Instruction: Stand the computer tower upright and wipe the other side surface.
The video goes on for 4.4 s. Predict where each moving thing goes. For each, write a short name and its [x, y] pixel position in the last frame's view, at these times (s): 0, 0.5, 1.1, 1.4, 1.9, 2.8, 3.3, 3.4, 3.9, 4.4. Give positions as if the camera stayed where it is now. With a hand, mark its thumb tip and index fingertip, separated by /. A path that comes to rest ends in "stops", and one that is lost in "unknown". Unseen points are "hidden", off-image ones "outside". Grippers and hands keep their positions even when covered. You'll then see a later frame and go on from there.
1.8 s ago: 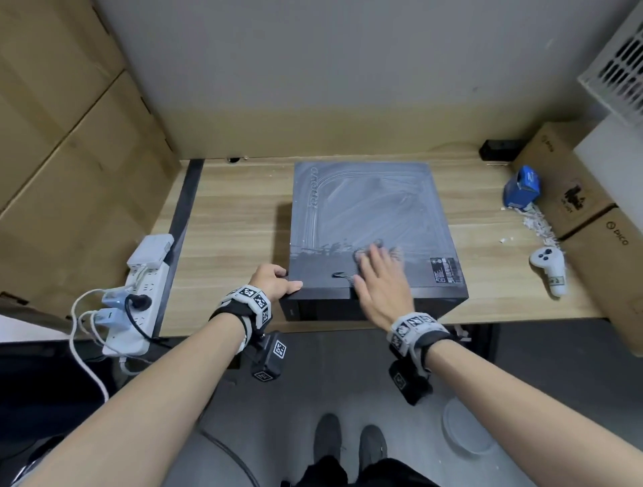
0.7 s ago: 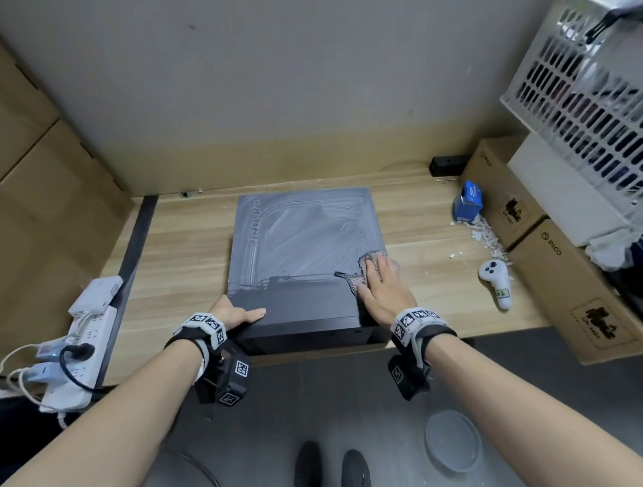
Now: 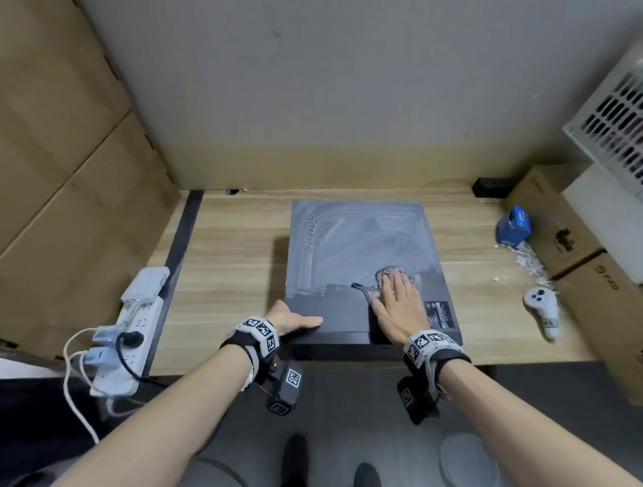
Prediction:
gray knitted cleaning cloth: [390, 282] [298, 289] [295, 271] [377, 276] [402, 283] [382, 279] [310, 288] [337, 288] [419, 285] [371, 270]
left hand: [324, 320]/[284, 310] [287, 337]/[269, 321] [289, 306]/[276, 299] [304, 282]/[285, 281] [303, 282]/[286, 285] [287, 299]/[278, 291] [270, 296]/[267, 295] [278, 289]/[275, 289] [325, 269]/[290, 263] [318, 276]/[282, 264]
right hand: [374, 296]/[386, 273] [287, 308]/[291, 280] [294, 289]/[290, 263] [369, 287]/[375, 262] [378, 289]/[392, 267] [356, 285]/[370, 263] [299, 307]/[300, 282] [327, 302]/[330, 274] [404, 292]/[417, 271] [347, 283]/[352, 259]

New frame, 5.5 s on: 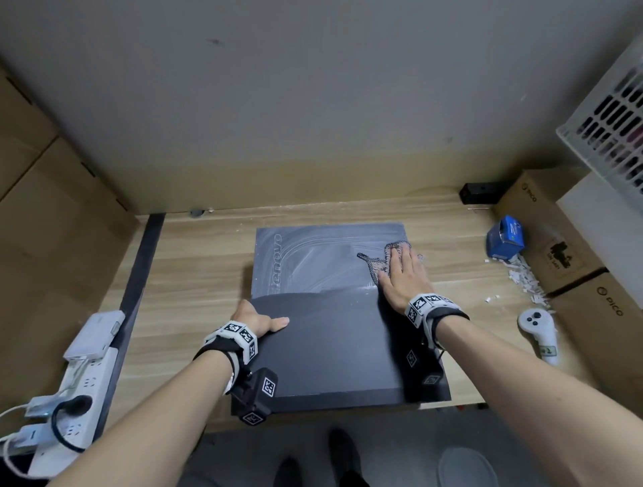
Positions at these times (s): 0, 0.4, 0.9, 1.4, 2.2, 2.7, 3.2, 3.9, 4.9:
gray knitted cleaning cloth: [394, 261] [391, 287] [296, 283] [269, 310] [273, 235] [332, 233] [388, 231] [395, 276] [280, 277]
left hand: [290, 322]/[250, 314] [287, 319]/[249, 312] [235, 344]/[213, 352] [238, 351]/[224, 336] [235, 299]/[238, 295] [266, 271]/[258, 279] [279, 256]/[267, 263] [276, 280]/[265, 279] [227, 317]/[218, 308]
right hand: [383, 271]/[397, 251] [369, 297]/[383, 271] [270, 297]/[283, 267] [241, 335]/[253, 300] [251, 249]/[254, 227] [316, 241]/[321, 219] [385, 241]/[394, 221] [385, 288]/[398, 264] [263, 294]/[268, 266]

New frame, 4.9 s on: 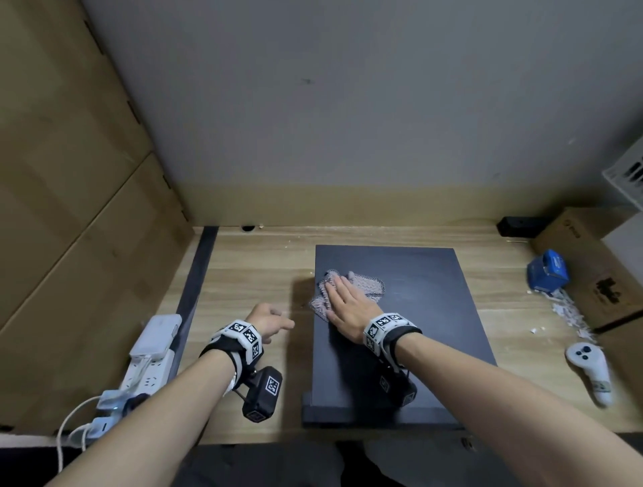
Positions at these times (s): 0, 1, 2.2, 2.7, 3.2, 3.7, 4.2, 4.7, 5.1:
gray knitted cleaning cloth: [344, 291] [416, 366] [426, 229] [398, 330] [401, 338] [391, 325] [395, 298] [398, 300] [399, 324]
left hand: [291, 326]/[281, 317] [384, 368]/[375, 346] [379, 214]/[389, 203] [373, 377]/[365, 367] [364, 349]/[355, 334] [364, 354]/[363, 339] [353, 291]/[353, 294] [354, 308]/[355, 309] [356, 315]/[358, 317]
right hand: [329, 306]/[332, 280] [420, 341]/[420, 338] [480, 220]/[465, 206] [448, 381]/[467, 369] [427, 342]/[436, 337] [422, 345]/[429, 335] [435, 286]/[441, 289] [446, 308]/[443, 308] [428, 333]/[429, 341]

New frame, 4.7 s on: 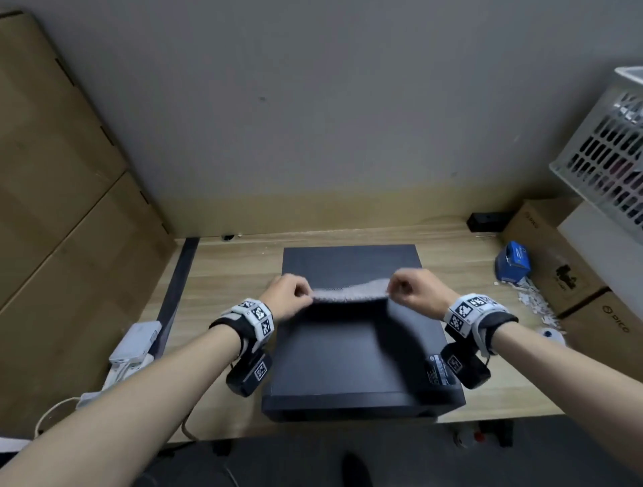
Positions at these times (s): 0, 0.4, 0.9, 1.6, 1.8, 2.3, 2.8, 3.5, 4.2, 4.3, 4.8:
gray knitted cleaning cloth: [350, 292] [354, 315] [378, 321] [376, 315] [377, 316] [374, 319] [356, 310] [383, 295] [416, 381] [441, 376] [483, 357]
left hand: [310, 302]/[310, 303] [313, 309]/[315, 311] [369, 308]/[381, 295] [365, 337]/[365, 325] [365, 339]/[366, 326] [357, 340]/[357, 343] [277, 321]/[279, 324] [303, 340]/[304, 280] [381, 358]/[387, 319] [392, 351]/[397, 316] [427, 306]/[425, 280]
right hand: [395, 297]/[392, 298] [380, 322]/[382, 330] [413, 306]/[412, 310] [390, 300]/[388, 300] [384, 297]/[395, 308] [393, 304]/[398, 286] [337, 314]/[345, 288] [372, 304]/[377, 284] [430, 403]/[413, 385] [464, 369]/[449, 369] [497, 347]/[482, 345]

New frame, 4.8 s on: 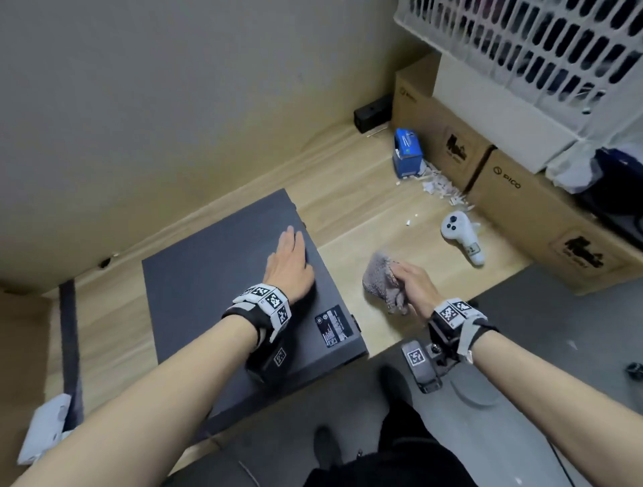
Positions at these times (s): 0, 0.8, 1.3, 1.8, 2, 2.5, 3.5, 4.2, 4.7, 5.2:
gray knitted cleaning cloth: [386, 283] [341, 286] [295, 203] [344, 286] [350, 298] [313, 232] [382, 346] [376, 376] [358, 347] [228, 405]
left hand: [304, 262]/[297, 231] [314, 259]/[301, 225] [300, 262]/[273, 204] [299, 263]/[273, 205] [300, 263]/[273, 205] [299, 264]/[273, 207] [170, 343]/[150, 323] [197, 460]/[185, 424] [206, 442]/[183, 418] [195, 455]/[180, 423]
right hand: [394, 267]/[383, 269] [347, 293]/[338, 278] [293, 202]/[286, 197] [340, 284]/[349, 294] [341, 292]/[352, 308] [316, 237]/[311, 248] [358, 311]/[357, 320] [359, 362]/[372, 347] [356, 346]/[350, 340] [211, 437]/[226, 431]

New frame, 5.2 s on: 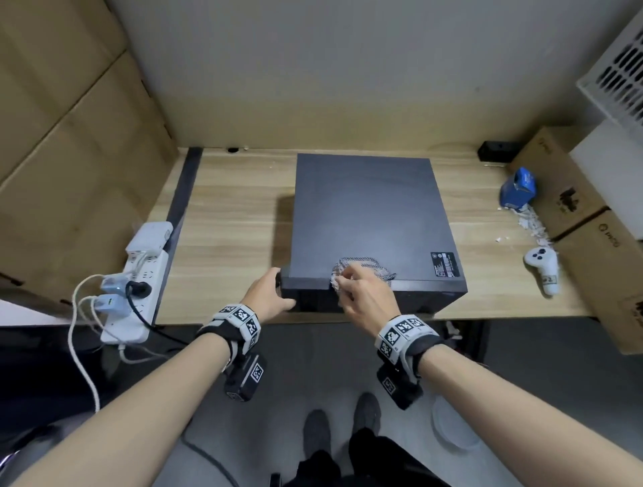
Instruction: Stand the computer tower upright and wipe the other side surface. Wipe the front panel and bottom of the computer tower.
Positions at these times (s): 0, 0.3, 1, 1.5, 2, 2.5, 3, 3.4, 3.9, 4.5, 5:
dark gray computer tower: [370, 229] [370, 229] [370, 229] [370, 229] [370, 229] [370, 229] [370, 215] [372, 143] [372, 118] stops
gray knitted cleaning cloth: [359, 271] [346, 270] [347, 269] [398, 269] [459, 329] [446, 321] [472, 287] [490, 144] [464, 91] [454, 28] [325, 45]
left hand: [295, 303]/[286, 278] [288, 307]/[278, 281] [291, 306]/[284, 280] [296, 299]/[289, 268] [304, 300]/[291, 279] [307, 308]/[291, 281] [296, 245]/[286, 229] [304, 106]/[287, 112] [302, 51]/[298, 81] [294, 53]/[280, 81] [281, 60]/[289, 96]
right hand: [336, 286]/[341, 292] [338, 284]/[342, 288] [333, 281]/[337, 287] [405, 285]/[396, 283] [445, 317]/[456, 318] [440, 304]/[459, 320] [464, 248]/[484, 270] [476, 102]/[500, 124] [453, 59]/[473, 72] outside/[441, 8] [306, 58]/[307, 54]

